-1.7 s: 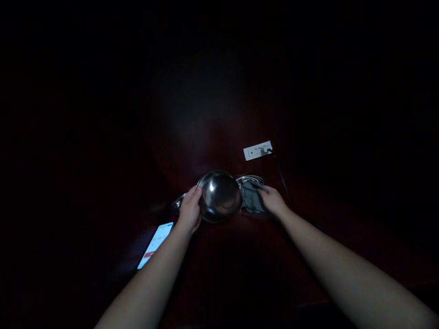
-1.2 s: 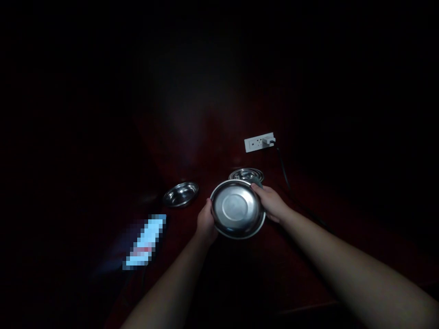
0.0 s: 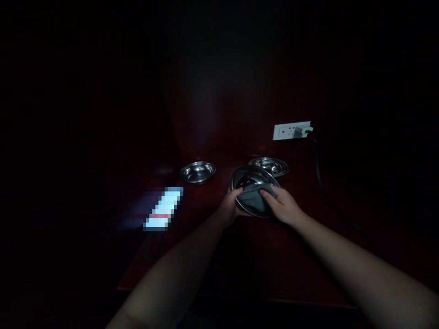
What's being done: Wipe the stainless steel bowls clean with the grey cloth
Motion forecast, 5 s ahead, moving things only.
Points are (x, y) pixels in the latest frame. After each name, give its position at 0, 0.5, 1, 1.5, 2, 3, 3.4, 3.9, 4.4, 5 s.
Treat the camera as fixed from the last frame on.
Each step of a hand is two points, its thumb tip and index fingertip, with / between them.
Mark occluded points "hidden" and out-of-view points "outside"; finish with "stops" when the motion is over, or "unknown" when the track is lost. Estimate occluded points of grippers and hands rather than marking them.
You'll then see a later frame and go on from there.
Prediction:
stainless steel bowl: (254, 190) (260, 193) (262, 190) (258, 189) (259, 189) (262, 193) (263, 194) (262, 192) (265, 195) (268, 198)
grey cloth: (255, 198) (271, 175) (253, 199) (260, 203) (259, 201) (257, 198) (260, 202) (259, 203) (256, 200) (260, 195)
left hand: (243, 190)/(247, 187) (247, 188)/(246, 182) (241, 185)/(244, 181) stops
right hand: (261, 191)/(258, 197) (276, 181)/(271, 171) (253, 211)/(244, 207) (260, 206)/(266, 214) unknown

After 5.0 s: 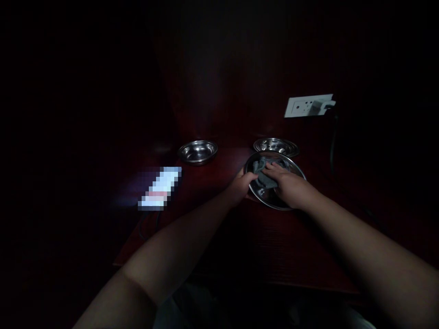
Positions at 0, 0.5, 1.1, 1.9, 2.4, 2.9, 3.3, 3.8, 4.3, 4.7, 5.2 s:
stainless steel bowl: (274, 180) (271, 178) (266, 173) (276, 181) (275, 181) (272, 180) (273, 180) (270, 178) (275, 181) (279, 186) (281, 189)
grey cloth: (265, 176) (271, 178) (262, 182) (263, 185) (266, 173) (266, 173) (268, 172) (271, 175) (266, 194) (272, 197) (273, 177)
left hand: (258, 176)/(258, 166) (256, 175)/(256, 166) (251, 164)/(250, 160) (258, 167)/(262, 165) (259, 168)/(257, 165) (257, 168)/(255, 166) (257, 168)/(255, 165) (255, 168)/(254, 165) (257, 169)/(258, 163) (259, 169)/(264, 163) (260, 169)/(265, 164)
right hand: (277, 187)/(260, 169) (282, 186)/(276, 180) (266, 193)/(258, 192) (267, 195)/(250, 184) (273, 185)/(264, 169) (271, 185)/(263, 172) (273, 184)/(265, 171) (277, 184)/(274, 181) (265, 196)/(261, 199) (263, 194)/(256, 192) (275, 168)/(268, 167)

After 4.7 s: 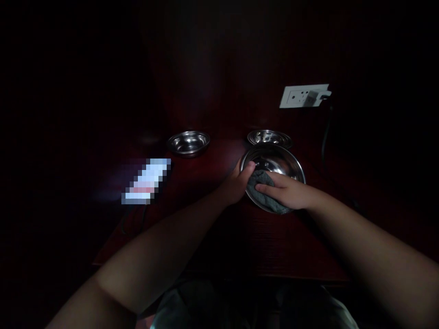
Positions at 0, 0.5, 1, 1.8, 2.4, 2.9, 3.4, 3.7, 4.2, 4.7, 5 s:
grey cloth: (265, 190) (267, 170) (270, 160) (262, 182) (260, 181) (259, 172) (263, 169) (257, 168) stops
left hand: (253, 161)/(258, 155) (254, 161)/(259, 156) (256, 161)/(258, 154) (254, 162)/(255, 156) (251, 160)/(256, 158) (255, 162)/(257, 158) (251, 163)/(251, 159) stops
right hand: (256, 187)/(249, 185) (269, 160)/(262, 159) (271, 162)/(263, 159) (259, 193)/(258, 192) (257, 191)/(248, 182) (273, 183)/(250, 171) (268, 181)/(261, 170) (260, 185)/(255, 167) (260, 186)/(253, 168) stops

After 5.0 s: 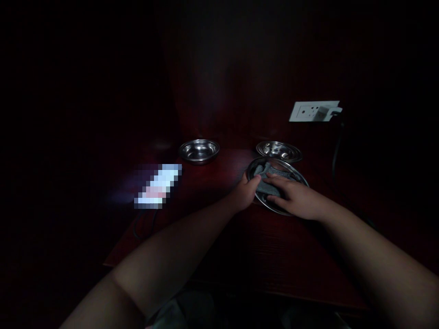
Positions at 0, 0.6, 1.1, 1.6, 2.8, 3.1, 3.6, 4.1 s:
right hand: (269, 198)/(261, 180) (269, 198)/(261, 181) (269, 197)/(261, 180) (269, 197)/(261, 181) (267, 198)/(259, 195) (269, 199)/(261, 197) (268, 201)/(260, 195) (272, 197)/(259, 192)

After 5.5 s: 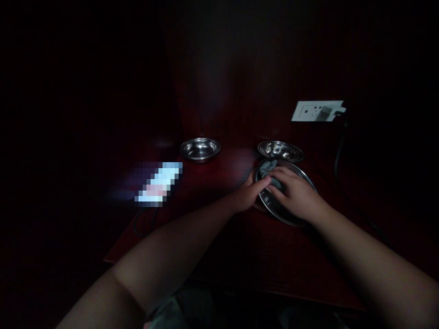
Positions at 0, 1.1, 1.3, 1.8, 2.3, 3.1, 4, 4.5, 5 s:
stainless steel bowl: (286, 191) (291, 199) (291, 199) (281, 190) (279, 186) (283, 189) stops
grey cloth: (272, 178) (271, 186) (277, 177) (282, 176) (273, 198) stops
left hand: (271, 178)/(268, 170) (273, 180)/(275, 172) (275, 182)/(276, 171) (265, 183)/(265, 169) (262, 181)/(262, 163) (263, 183)/(266, 164) stops
right hand: (269, 187)/(263, 177) (275, 196)/(264, 190) (281, 184)/(273, 181) (285, 185)/(281, 181) (278, 206)/(274, 208) (275, 209)/(270, 212) stops

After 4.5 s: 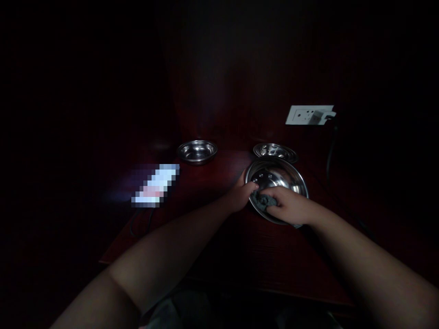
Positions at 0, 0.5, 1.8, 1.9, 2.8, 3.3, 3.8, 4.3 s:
grey cloth: (265, 200) (265, 200) (266, 197) (265, 197) (262, 181) (265, 177) stops
left hand: (258, 185)/(260, 167) (258, 185)/(261, 167) (256, 173)/(260, 165) stops
right hand: (268, 207)/(264, 211) (269, 208)/(264, 211) (267, 193)/(253, 186) (269, 193)/(252, 184) (261, 195)/(252, 174) (263, 193)/(257, 172) (265, 193)/(261, 172) (265, 193)/(262, 173)

